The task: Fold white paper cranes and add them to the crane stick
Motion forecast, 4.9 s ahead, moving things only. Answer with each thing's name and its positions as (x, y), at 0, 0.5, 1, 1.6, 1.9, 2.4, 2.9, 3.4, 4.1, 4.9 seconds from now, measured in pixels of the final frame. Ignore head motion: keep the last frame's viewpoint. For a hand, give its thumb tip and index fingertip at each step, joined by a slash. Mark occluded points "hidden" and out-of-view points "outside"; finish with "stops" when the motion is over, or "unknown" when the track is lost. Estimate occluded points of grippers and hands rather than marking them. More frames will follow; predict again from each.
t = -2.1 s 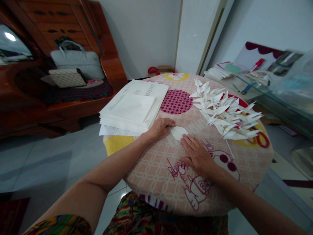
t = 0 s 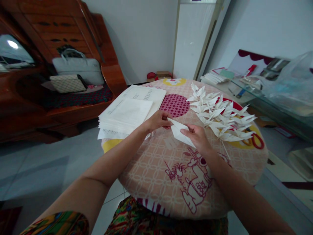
diamond-shaped folded white paper: (181, 133) (182, 141) (180, 142) (179, 143) (178, 144) (183, 144) stops
left hand: (174, 125)/(172, 123) (180, 129)/(180, 124) (184, 129)/(177, 132) (182, 126)/(176, 129) (181, 124)/(175, 128) (180, 119)/(179, 126) (181, 122)/(176, 124) stops
right hand: (179, 131)/(179, 127) (178, 135)/(177, 136) (177, 135)/(176, 137) (175, 136)/(175, 138) (174, 136)/(174, 139) (180, 132)/(179, 135) (180, 133)/(179, 136) stops

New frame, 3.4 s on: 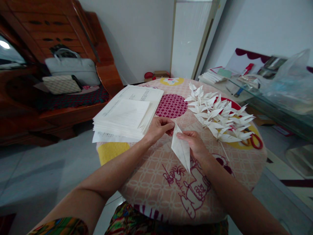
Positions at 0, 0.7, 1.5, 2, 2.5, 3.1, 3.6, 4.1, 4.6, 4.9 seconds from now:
diamond-shaped folded white paper: (181, 146) (181, 147) (181, 147) (181, 148) (181, 148) (181, 149) (184, 152) (183, 143) (181, 139) (182, 143)
left hand: (177, 124)/(174, 129) (178, 123)/(174, 129) (178, 125)/(174, 128) (176, 124)/(174, 129) (178, 125)/(173, 129) (178, 126)/(173, 130) (180, 130)/(176, 133) (175, 125)/(171, 128) (172, 122)/(168, 125) (177, 125)/(172, 128)
right hand: (176, 135)/(176, 138) (176, 136)/(176, 138) (176, 137)/(176, 138) (176, 136)/(176, 139) (175, 137)/(176, 140) (175, 137)/(177, 143) (178, 136)/(180, 142) (180, 134)/(181, 140) (184, 134)/(186, 140) (179, 142)/(178, 142)

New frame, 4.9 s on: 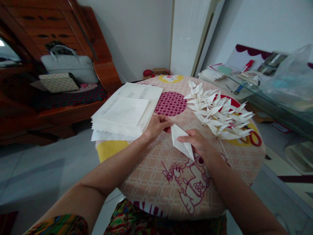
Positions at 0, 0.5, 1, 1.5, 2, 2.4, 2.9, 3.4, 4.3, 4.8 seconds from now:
diamond-shaped folded white paper: (181, 140) (183, 139) (186, 138) (182, 131) (181, 137) stops
left hand: (176, 123)/(171, 125) (181, 132)/(173, 133) (178, 129)/(173, 131) (173, 126)/(167, 129) (168, 134)/(168, 131) (171, 135)/(178, 137) (175, 141)/(178, 140) (176, 141)/(178, 143) (174, 137)/(175, 139) (175, 136)/(174, 138)
right hand: (178, 140)/(177, 140) (179, 139)/(179, 139) (183, 139)/(183, 139) (188, 137)/(192, 141) (192, 138)/(197, 141) (191, 139)/(186, 139) (184, 143)/(183, 144) (182, 143)/(183, 145) (187, 139)/(185, 143) (185, 139)/(185, 142)

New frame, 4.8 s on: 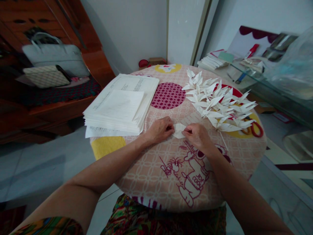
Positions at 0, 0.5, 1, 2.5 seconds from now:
left hand: (173, 130)/(172, 132) (173, 130)/(171, 132) (172, 130)/(171, 131) (172, 132)/(178, 135)

